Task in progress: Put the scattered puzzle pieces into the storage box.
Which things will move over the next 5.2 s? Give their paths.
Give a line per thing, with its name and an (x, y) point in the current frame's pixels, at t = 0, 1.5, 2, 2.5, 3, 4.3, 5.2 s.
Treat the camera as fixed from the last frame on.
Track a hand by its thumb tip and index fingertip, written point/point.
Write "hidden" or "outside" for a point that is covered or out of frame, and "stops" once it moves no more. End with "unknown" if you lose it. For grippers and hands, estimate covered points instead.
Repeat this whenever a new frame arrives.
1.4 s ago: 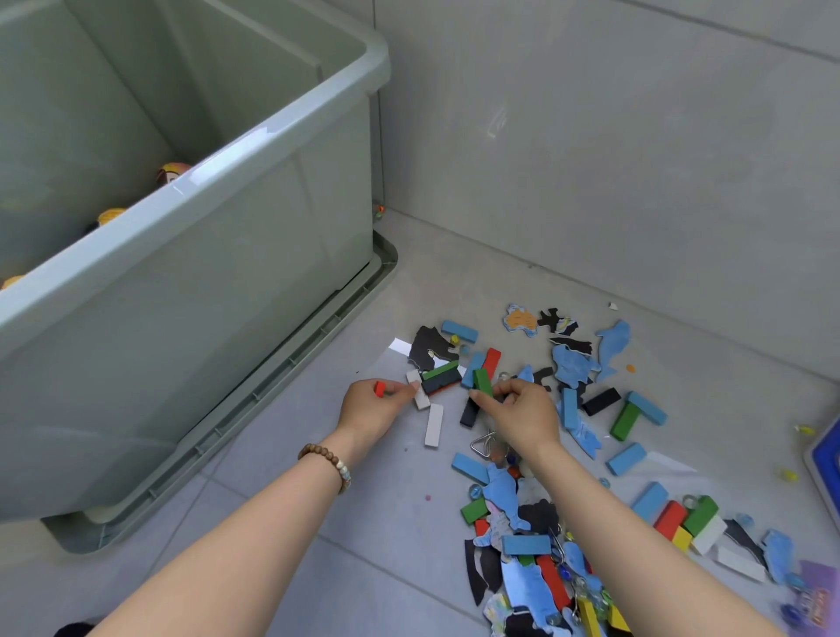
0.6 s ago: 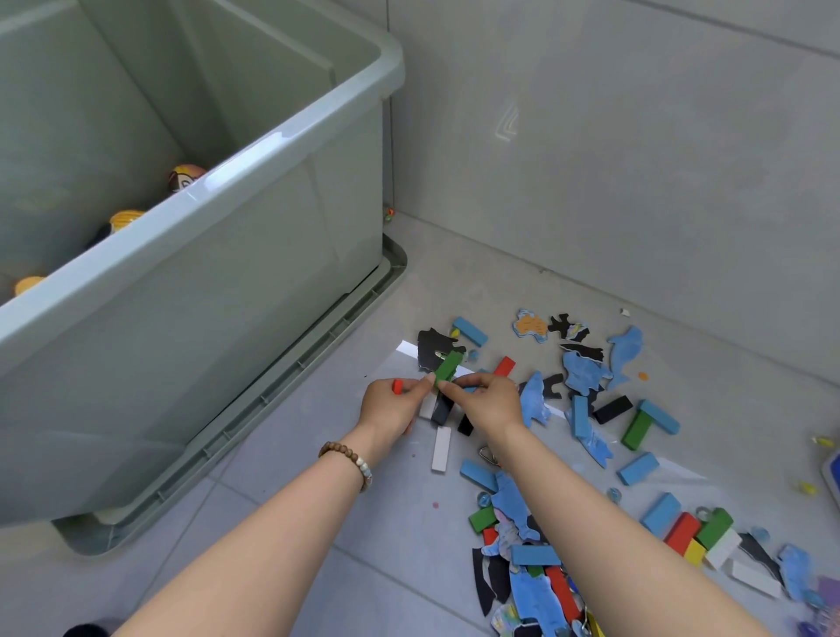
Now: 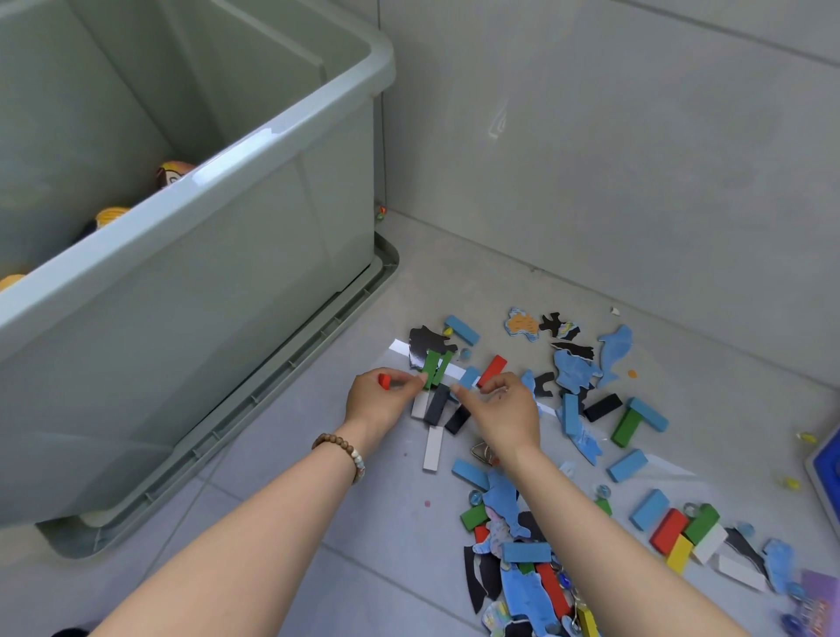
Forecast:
red wooden block: (385, 381) (419, 394) (427, 387) (411, 385) (392, 383) (397, 231) hidden
green wooden block: (430, 366) (462, 395) (505, 410) (500, 388) (486, 362) (553, 246) (107, 256)
blue wooden block: (470, 378) hidden (523, 424) (512, 388) (495, 356) (578, 199) (60, 216)
black and red block pair: (437, 405) hidden (449, 398) (437, 397) (413, 357) (436, 205) (43, 245)
left hand: (427, 371)/(417, 379) (466, 397)/(457, 407) (456, 404)/(430, 397) (452, 405)/(429, 400) (423, 351)/(426, 366) (456, 197)/(454, 226) outside
right hand: (455, 381)/(480, 386) (460, 358)/(447, 392) (502, 382)/(490, 397) (473, 384)/(480, 387) (462, 357)/(474, 347) (529, 192)/(522, 216) (127, 87)/(140, 55)

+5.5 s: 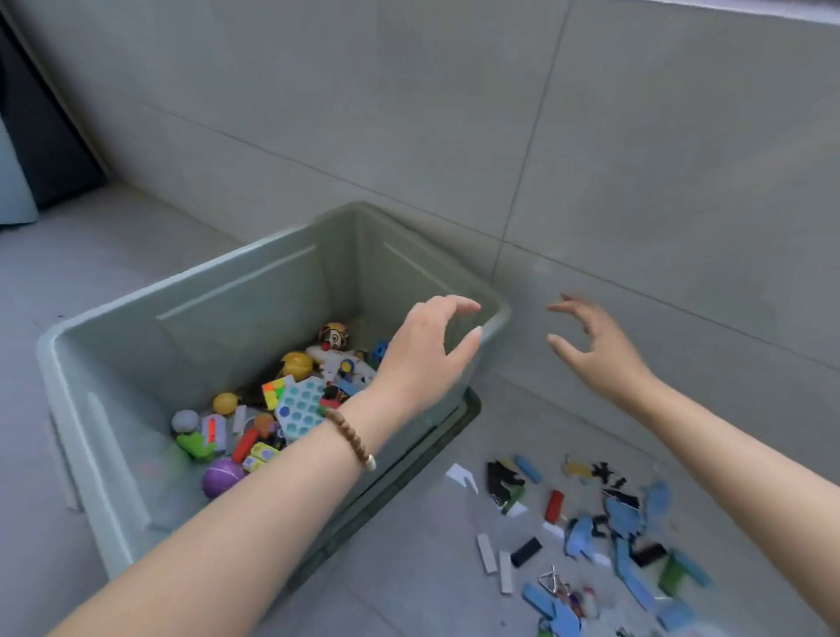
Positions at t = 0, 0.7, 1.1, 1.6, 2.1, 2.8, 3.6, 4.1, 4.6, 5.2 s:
black wooden block: (526, 552) (531, 551) (549, 539) (549, 530) (463, 538) (480, 545) (493, 529) (500, 528) (482, 523) (507, 532)
white wooden block: (487, 553) (489, 551) (480, 563) (465, 559) (462, 563) (470, 563) (482, 552) (490, 546) (477, 536) (500, 539)
white wooden block: (505, 571) (505, 571) (505, 571) (505, 571) (505, 571) (469, 538) (483, 526) (492, 519) hidden hidden
green wooden block: (512, 499) (512, 499) (512, 499) (512, 499) (512, 499) (514, 500) (474, 507) (482, 520) (463, 502) (485, 502)
red wooden block: (554, 506) (554, 506) (554, 506) (554, 506) (554, 506) (554, 506) (554, 506) (550, 496) (491, 516) (520, 520)
blue wooden block: (528, 468) (528, 468) (528, 468) (528, 468) (528, 468) (528, 468) (528, 468) (528, 468) (529, 467) (519, 527)
left hand: (477, 325)/(479, 304) (501, 560)/(488, 530) (492, 570)/(478, 539) (479, 558)/(466, 553) (471, 529)/(476, 525) (477, 508)/(491, 521) (502, 498)/(504, 501) (489, 490)/(513, 504) (491, 497)/(494, 496) (518, 495)/(522, 501)
right hand: (547, 335)/(541, 309) (529, 560)/(520, 534) (543, 542)/(547, 534) (545, 533)/(549, 527) (516, 548)/(524, 549) (513, 503)/(520, 503) (542, 486)/(545, 480) (533, 501)/(546, 478) (530, 474)/(539, 466) (530, 522)/(533, 517)

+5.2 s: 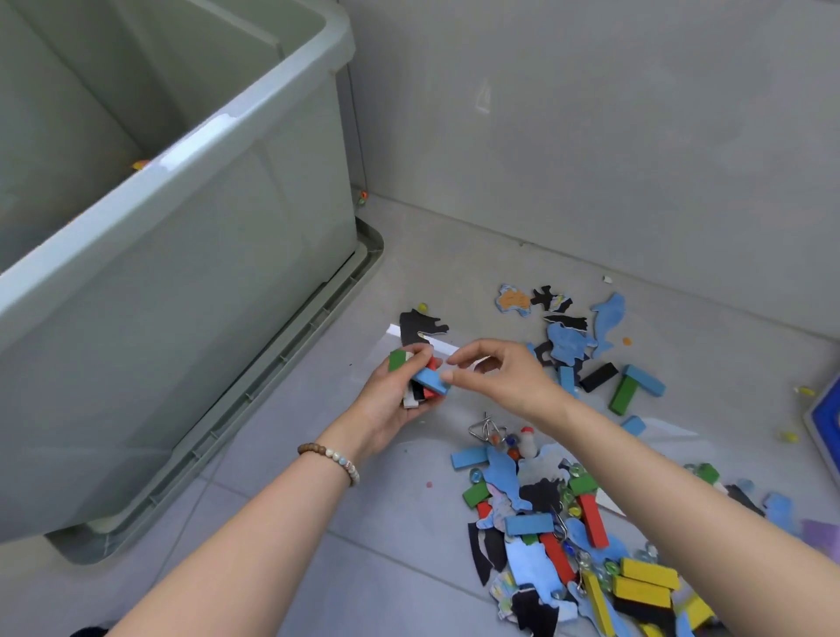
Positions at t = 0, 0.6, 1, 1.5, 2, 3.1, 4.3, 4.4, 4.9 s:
black wooden block: (417, 390) (416, 469) (410, 466) hidden hidden hidden hidden hidden hidden
white wooden block: hidden (416, 432) (408, 431) (444, 471) (460, 476) hidden hidden hidden hidden
green wooden block: (396, 360) (405, 431) (396, 432) (433, 472) (450, 477) outside hidden hidden hidden
red wooden block: (432, 373) (433, 487) (424, 489) (453, 547) (475, 549) hidden hidden hidden hidden
blue wooden block: (430, 381) (436, 464) (427, 463) (455, 515) (475, 519) outside hidden hidden hidden
bunch of blue and grey puzzle pieces: (518, 473) (518, 473) (518, 473) (524, 472) (514, 459) (180, 79) hidden hidden hidden
tiny white bowling pin: (528, 443) (525, 438) (538, 411) hidden hidden (242, 132) hidden hidden hidden
left hand: (428, 344)/(436, 350) (444, 433)/(444, 426) (437, 431)/(436, 422) (484, 495)/(476, 462) (503, 498)/(496, 464) outside (442, 437)/(422, 390) (457, 450)/(444, 407) (509, 446)/(510, 429)
right hand: (441, 373)/(448, 366) (517, 445)/(519, 415) (534, 411)/(530, 383) (541, 486)/(579, 505) (508, 483)/(529, 494) (112, 40)/(144, 64) (562, 456)/(566, 411) (548, 464)/(552, 426) (535, 452)/(536, 444)

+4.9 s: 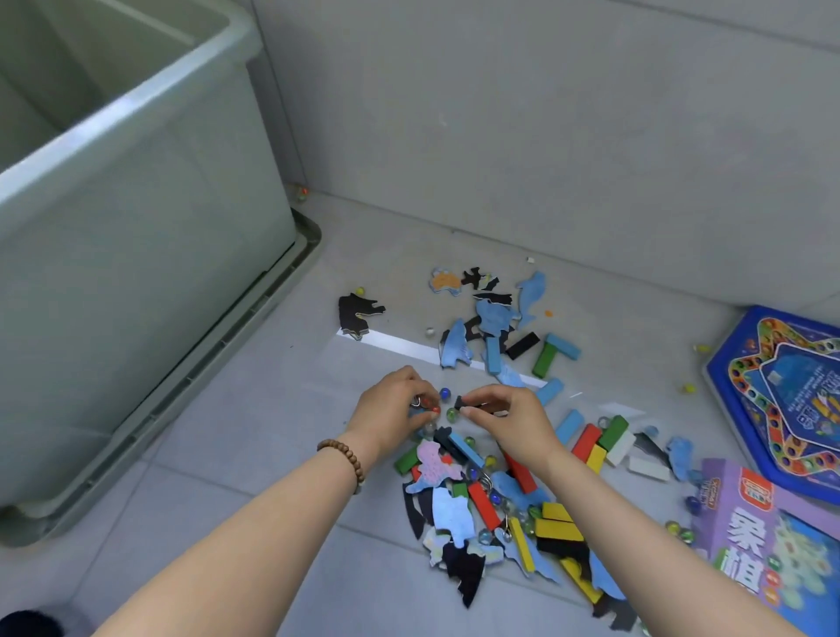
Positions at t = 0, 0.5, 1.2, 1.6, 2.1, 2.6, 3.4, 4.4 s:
metal wire puzzle: (417, 402) (418, 383) (417, 388) (413, 387) stops
dark blue marble: (445, 393) (445, 393) (454, 385) (480, 395) (513, 407) hidden hidden hidden
left hand: (439, 408)/(441, 394) (420, 380)/(419, 374) (404, 364)/(422, 380) (411, 422)/(416, 417) (421, 433)/(422, 425) (427, 369)/(436, 369) (422, 393)/(432, 416) (415, 389)/(414, 402)
right hand: (461, 411)/(461, 402) (452, 403)/(453, 392) (451, 373)/(454, 363) (448, 388)/(452, 383) (505, 387)/(491, 392) (520, 417)/(525, 408) (501, 408)/(503, 408) (477, 426)/(484, 437)

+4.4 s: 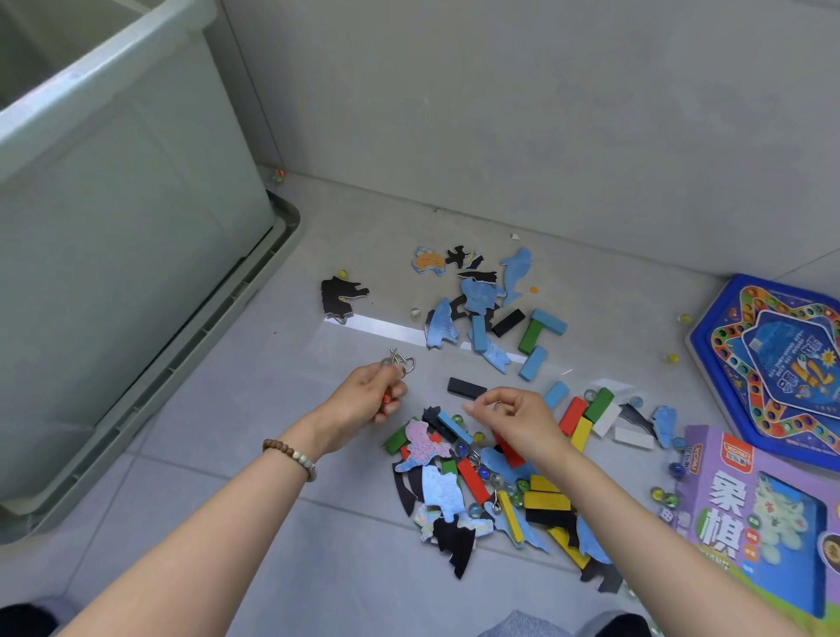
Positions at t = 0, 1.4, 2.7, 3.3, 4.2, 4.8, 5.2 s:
blue wooden block: hidden hidden (389, 387) (437, 407) (467, 509) (511, 487) hidden
green wooden block: hidden hidden (504, 411) (506, 384) (479, 480) hidden hidden
pair of yellow blocks: (546, 494) (546, 494) (546, 494) (546, 494) (548, 484) (520, 458) (506, 424)
left hand: (400, 370)/(399, 382) outside (410, 392)/(384, 368) (440, 371)/(444, 365) (490, 485)/(502, 446) (525, 426)/(538, 425) (519, 390)/(525, 399)
right hand: (463, 403)/(471, 415) outside (491, 415)/(510, 388) (517, 383)/(527, 373) (548, 504)/(551, 468) (569, 435)/(568, 426) (569, 403)/(598, 385)

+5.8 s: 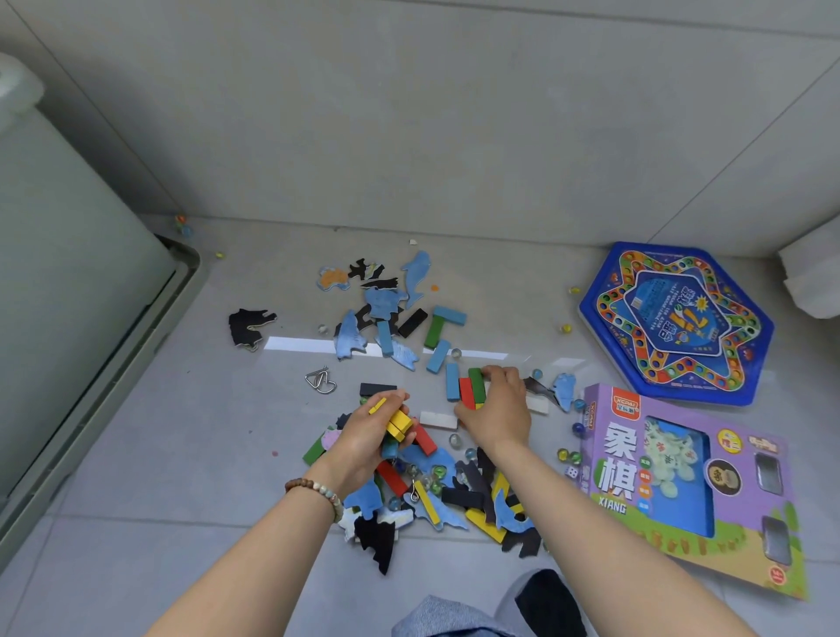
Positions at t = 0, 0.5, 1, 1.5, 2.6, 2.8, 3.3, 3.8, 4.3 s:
pair of yellow blocks: (398, 423) (358, 374) outside hidden hidden hidden hidden hidden hidden
bunch of red, green and yellow blocks: (472, 390) (434, 329) outside hidden hidden hidden hidden hidden hidden
pink puzzle piece: (329, 439) (329, 439) (329, 439) (329, 439) (329, 439) (333, 446) (313, 409) (351, 412) (353, 417)
red wooden block: (424, 440) (424, 440) (424, 440) (424, 440) (424, 440) (419, 434) (416, 420) (337, 405) (334, 430)
white wooden block: (438, 420) (438, 420) (438, 420) (438, 420) (438, 420) (438, 420) (435, 418) (432, 415) (359, 419)
left hand: (407, 395)/(411, 399) (366, 333)/(374, 343) outside outside (353, 452)/(331, 426) (352, 452)/(330, 431) (327, 406)/(316, 413) (350, 396)/(361, 387) (339, 383)/(363, 393)
right hand: (458, 398)/(483, 367) (435, 323)/(440, 318) outside outside (406, 451)/(412, 412) (414, 441)/(417, 412) (409, 417)/(413, 411) (415, 398)/(419, 388) (363, 408)/(376, 399)

